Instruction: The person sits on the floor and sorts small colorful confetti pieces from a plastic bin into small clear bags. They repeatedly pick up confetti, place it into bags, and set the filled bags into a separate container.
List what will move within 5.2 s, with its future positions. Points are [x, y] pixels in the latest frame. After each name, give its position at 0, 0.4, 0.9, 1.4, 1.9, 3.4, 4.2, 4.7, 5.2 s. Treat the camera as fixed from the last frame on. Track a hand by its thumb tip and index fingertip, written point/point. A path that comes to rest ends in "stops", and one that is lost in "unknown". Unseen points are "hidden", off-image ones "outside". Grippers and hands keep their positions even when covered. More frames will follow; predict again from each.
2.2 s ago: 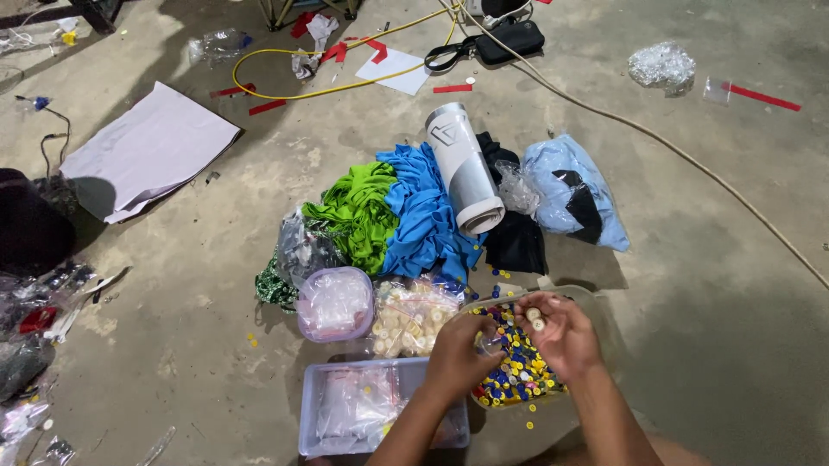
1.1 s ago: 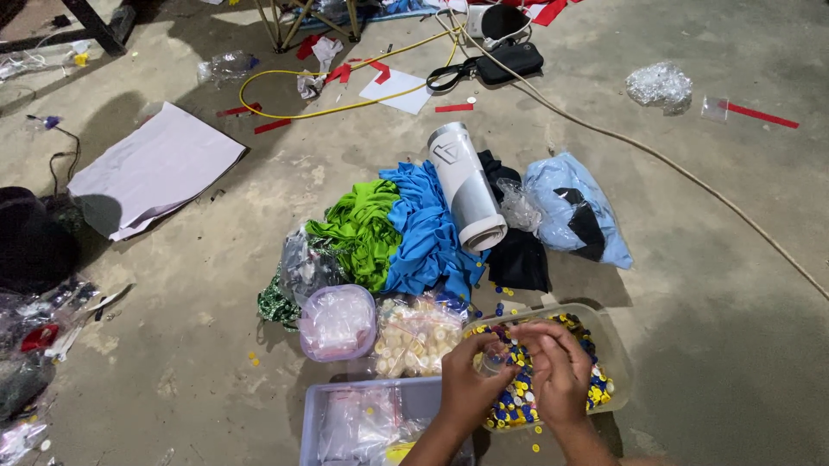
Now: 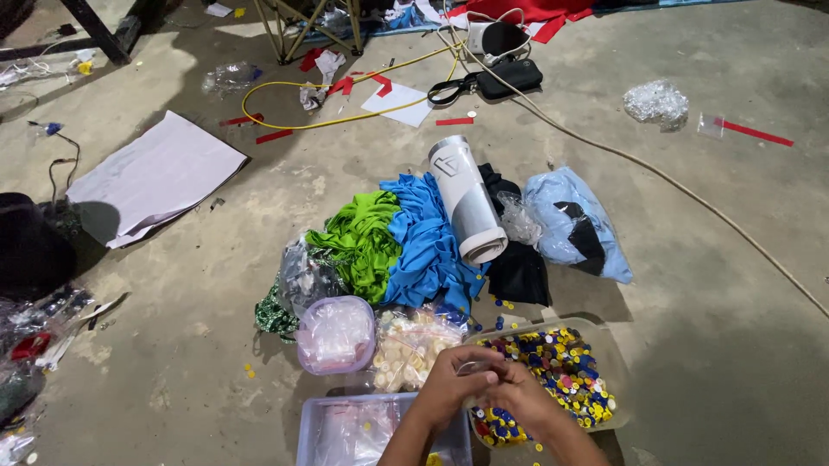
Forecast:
small clear plastic bag: [474, 370] [456, 354] [451, 352] [456, 356] stops
left hand: [497, 377]/[501, 360] [484, 353]/[472, 348] [480, 353]/[468, 350] [484, 355]/[474, 349] [484, 357]/[474, 352] [486, 357]/[469, 347] [490, 366]/[476, 350] [487, 362]/[468, 343] [486, 356]/[469, 357]
right hand: [478, 383]/[464, 370] [511, 358]/[510, 354] [516, 382]/[505, 359] [489, 407]/[472, 368] [479, 402]/[469, 361] [504, 372]/[498, 355] [511, 358]/[507, 348] [500, 416]/[487, 388] [508, 378]/[505, 363]

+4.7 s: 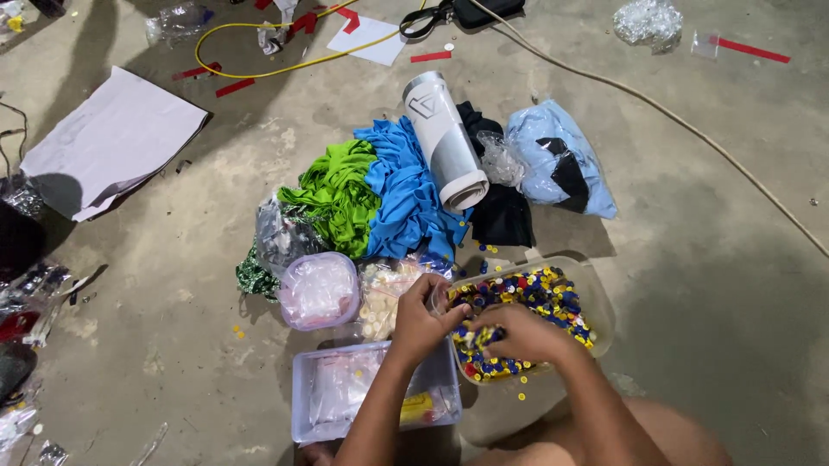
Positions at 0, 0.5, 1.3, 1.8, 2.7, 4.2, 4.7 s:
right hand: [484, 356]/[472, 331] [491, 320]/[488, 306] [533, 318]/[532, 310] [537, 301]/[537, 292] [517, 315]/[506, 296] [543, 289]/[538, 283] [534, 298]/[533, 285]

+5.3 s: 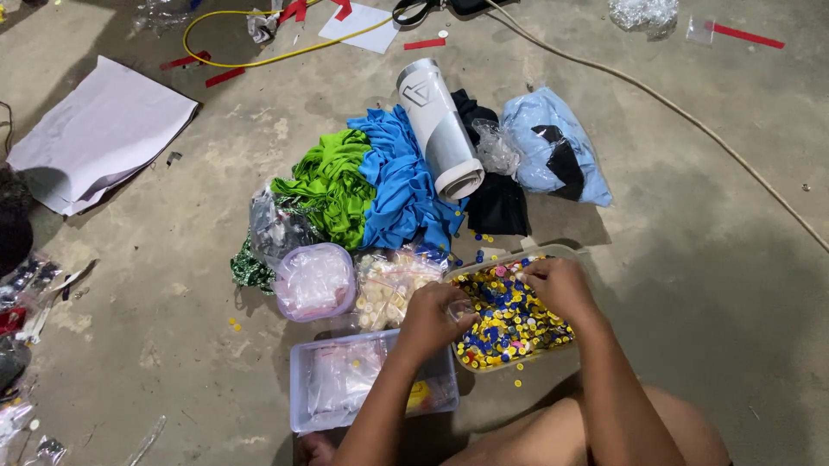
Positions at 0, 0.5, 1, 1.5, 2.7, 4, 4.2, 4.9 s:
small clear plastic bag: [459, 311] [468, 312] [469, 312] [454, 292] [446, 288] [448, 290] [449, 291] [470, 307]
left hand: [475, 318]/[467, 305] [491, 324]/[480, 308] [489, 326]/[483, 310] [471, 302]/[462, 276] [466, 297]/[455, 273] [466, 296]/[458, 275] [467, 295]/[458, 273] [477, 319]/[477, 294]
right hand: [526, 278]/[522, 272] [484, 296]/[479, 289] [475, 312]/[472, 315] [501, 332]/[496, 325] [492, 329]/[482, 291] [523, 320]/[526, 313] [499, 347]/[512, 343] [507, 294]/[506, 280]

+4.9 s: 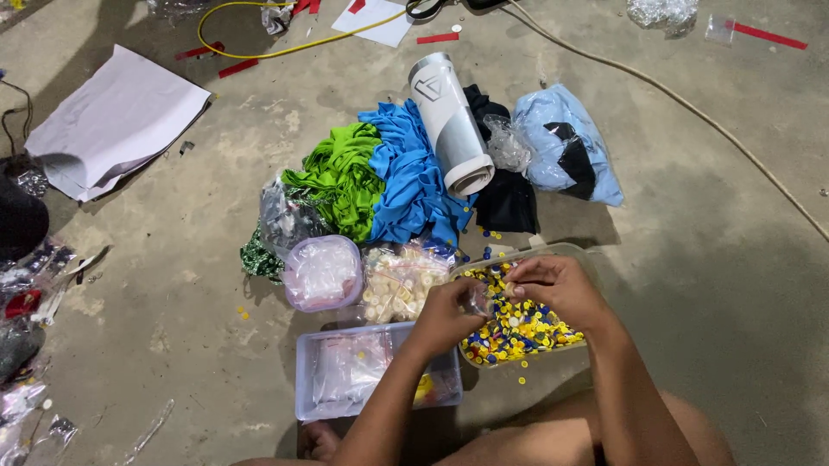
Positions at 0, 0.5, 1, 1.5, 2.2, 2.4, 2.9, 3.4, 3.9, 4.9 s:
small clear plastic bag: [477, 303] [480, 307] [477, 310] [450, 286] [450, 284] [461, 289] [480, 307] [456, 288] [460, 288] [464, 294]
left hand: [483, 314]/[484, 290] [496, 317]/[497, 289] [493, 324]/[498, 297] [478, 291]/[462, 268] [477, 289]/[458, 266] [486, 300]/[469, 273] [507, 327]/[493, 284] [483, 297]/[464, 267] [486, 302]/[467, 270] [490, 311]/[479, 278]
right hand: [514, 291]/[514, 277] [499, 306]/[498, 287] [487, 309]/[486, 319] [513, 319]/[528, 318] [521, 316]/[522, 302] [522, 311]/[519, 299] [492, 307]/[491, 286] [515, 315]/[513, 312] [516, 314]/[521, 323] [492, 278]/[484, 280]

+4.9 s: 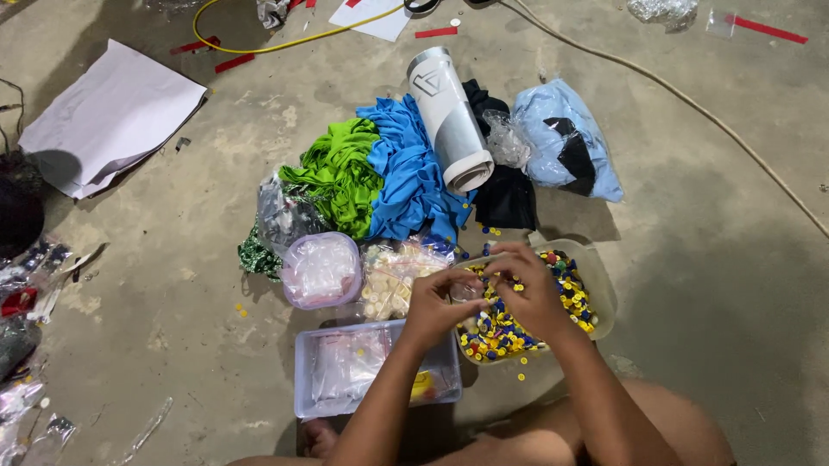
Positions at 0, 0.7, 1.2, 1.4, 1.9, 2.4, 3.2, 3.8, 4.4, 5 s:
small clear plastic bag: [465, 291] [447, 282] [444, 281] [444, 284] [451, 283] [461, 287] stops
left hand: [491, 308]/[480, 275] [475, 285]/[455, 259] [472, 283]/[453, 260] [475, 286]/[455, 260] [479, 287]/[459, 261] [486, 299]/[469, 267] [485, 297]/[468, 267] stops
right hand: [493, 275]/[485, 277] [481, 314]/[475, 295] [524, 302]/[517, 297] [516, 278]/[516, 273] [496, 286]/[500, 274] [504, 271]/[500, 267] [489, 298]/[503, 274] [528, 279]/[533, 269] [475, 309]/[480, 307] [477, 300]/[482, 307]

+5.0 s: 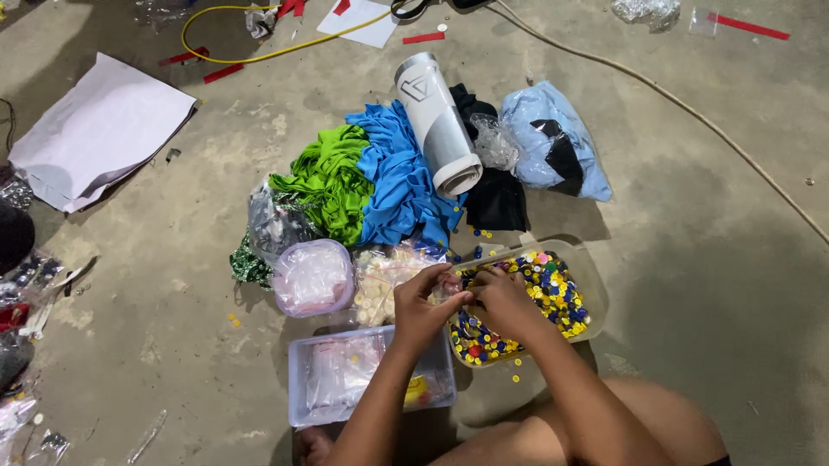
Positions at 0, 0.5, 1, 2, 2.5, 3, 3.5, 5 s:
small clear plastic bag: [446, 289] [456, 298] [465, 298] [447, 288] [451, 293] [452, 294] [449, 293] [459, 305]
left hand: [469, 296]/[450, 265] [479, 310]/[461, 266] [475, 316]/[476, 286] [469, 293]/[459, 281] [475, 299]/[463, 287] [475, 298]/[464, 286] [470, 297]/[460, 287] [485, 319]/[484, 314]
right hand: [467, 302]/[472, 308] [467, 284]/[455, 280] [468, 297]/[473, 303] [493, 312]/[472, 295] [503, 298]/[504, 275] [487, 302]/[471, 288] [527, 285]/[518, 277] [471, 302]/[464, 302]

